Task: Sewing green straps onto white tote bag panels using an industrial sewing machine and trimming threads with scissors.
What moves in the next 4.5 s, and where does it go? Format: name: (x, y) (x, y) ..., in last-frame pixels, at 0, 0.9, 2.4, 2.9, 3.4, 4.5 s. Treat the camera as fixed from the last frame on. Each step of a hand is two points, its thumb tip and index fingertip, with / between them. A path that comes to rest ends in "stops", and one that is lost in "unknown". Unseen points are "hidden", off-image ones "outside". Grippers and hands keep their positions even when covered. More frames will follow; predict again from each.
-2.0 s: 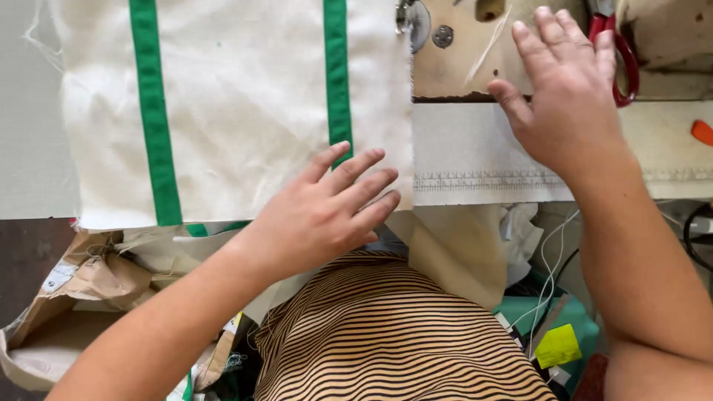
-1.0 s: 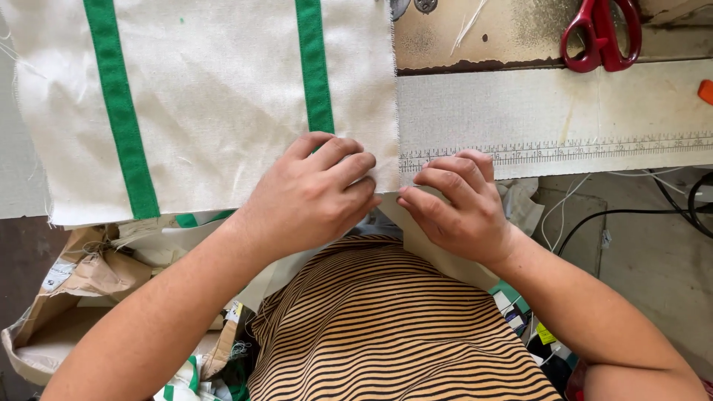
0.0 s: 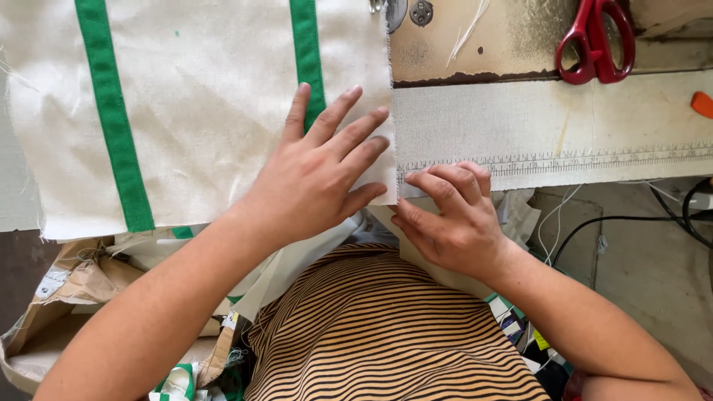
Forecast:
white tote bag with green straps: (203, 69) (192, 7) outside outside outside (218, 153)
left hand: (388, 186)/(383, 142) (381, 111)/(369, 35) outside outside outside (368, 146)/(365, 91)
right hand: (393, 213)/(399, 204) (375, 158)/(381, 129) (445, 60)/(452, 20) unknown

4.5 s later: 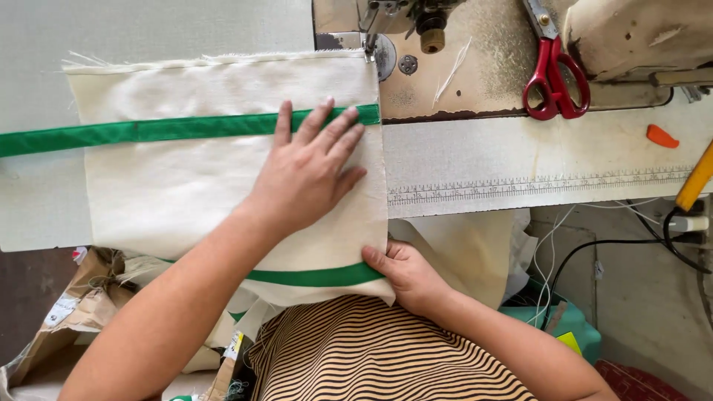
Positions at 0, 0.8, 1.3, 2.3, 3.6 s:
white tote bag with green straps: (234, 178) (223, 157) (272, 161) (225, 127) (242, 124)
left hand: (364, 171)/(361, 126) (333, 156)/(327, 95) outside/(21, 201) (262, 112)/(225, 47) (80, 186)/outside
right hand: (366, 251)/(351, 259) (364, 206)/(372, 172) (371, 205)/(374, 170) (363, 172)/(369, 128) (402, 161)/(400, 115)

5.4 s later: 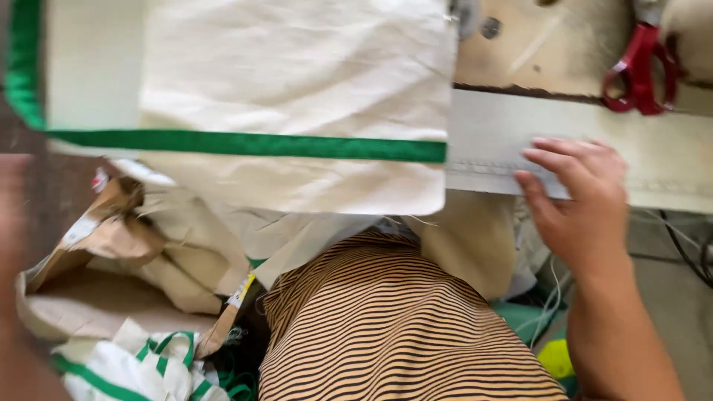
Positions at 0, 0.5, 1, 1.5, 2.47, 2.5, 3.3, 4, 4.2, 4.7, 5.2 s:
white tote bag with green straps: (299, 67) (283, 68) (282, 33) (291, 6) (289, 1) outside outside outside outside outside outside
right hand: (521, 170)/(527, 157) (449, 182)/(450, 164) (421, 166)/(437, 142) (434, 128)/(448, 97) (436, 137)/(435, 142) (435, 139)/(435, 142) (433, 87)/(443, 43) (448, 86)/(444, 66) (447, 88)/(445, 73) (447, 89)/(446, 74) (451, 92)/(441, 82)

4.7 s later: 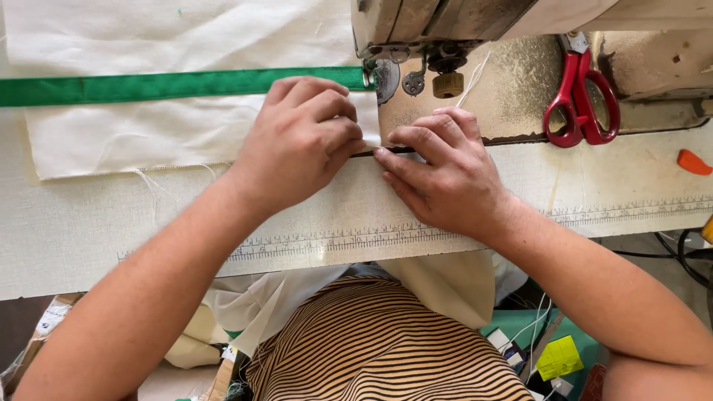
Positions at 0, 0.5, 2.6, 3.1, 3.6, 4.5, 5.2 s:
white tote bag with green straps: (195, 42) (195, 44) outside (161, 90) (153, 170) (203, 209) (200, 220)
left hand: (370, 134)/(349, 137) (363, 136)/(353, 123) (360, 68)/(347, 13) unknown

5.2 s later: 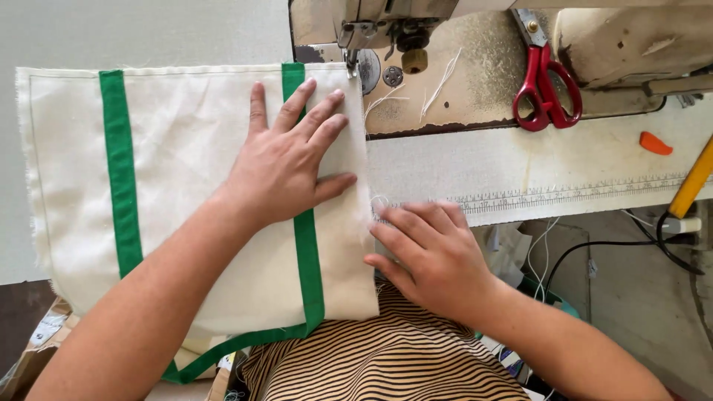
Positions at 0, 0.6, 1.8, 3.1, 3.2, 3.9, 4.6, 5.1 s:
white tote bag with green straps: (200, 200) (196, 148) (201, 159) (206, 149) (206, 149) (202, 151) (192, 141) (198, 109)
red-handled scissors: (538, 60) (538, 60) (527, 243) (397, 282) (395, 275) (535, 129) (529, 95) (529, 95)
left hand: (357, 179)/(344, 117) (350, 127)/(335, 57) (349, 243)/(348, 224) (366, 275)/(358, 241) (366, 278)/(359, 243) (362, 165)/(362, 112) (366, 206)/(350, 119) (360, 173)/(344, 92)
right hand: (366, 257)/(375, 232) (349, 198)/(359, 158) (519, 273)/(528, 303) (389, 314)/(402, 329) (386, 308)/(397, 322) (521, 173)/(548, 164) (370, 242)/(363, 195) (376, 197)/(371, 146)

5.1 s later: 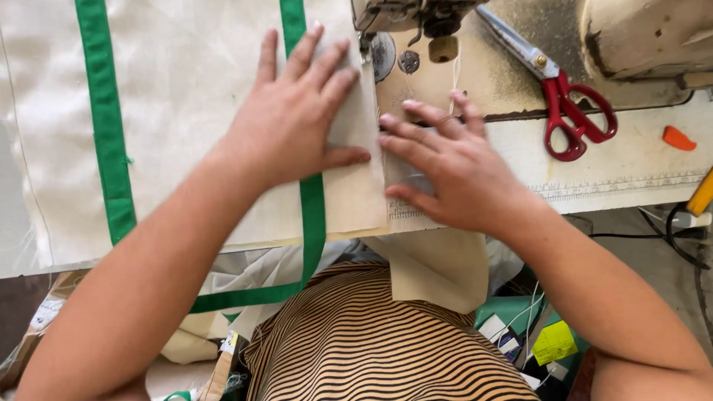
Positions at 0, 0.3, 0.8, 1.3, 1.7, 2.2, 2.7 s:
white tote bag with green straps: (198, 95) (198, 105) (202, 110) (205, 111) (202, 108) (200, 95) (197, 47)
left hand: (372, 165)/(355, 77) (357, 232)/(358, 202) (369, 224)/(357, 222) (371, 221)/(368, 222) (345, 203)/(358, 182) (372, 204)/(359, 126) (366, 157)/(351, 64)
right hand: (388, 190)/(383, 136) (453, 179)/(463, 141) (414, 194)/(404, 158) (384, 233)/(386, 211) (382, 225)/(380, 222) (390, 241)/(380, 221) (384, 184)/(375, 164)

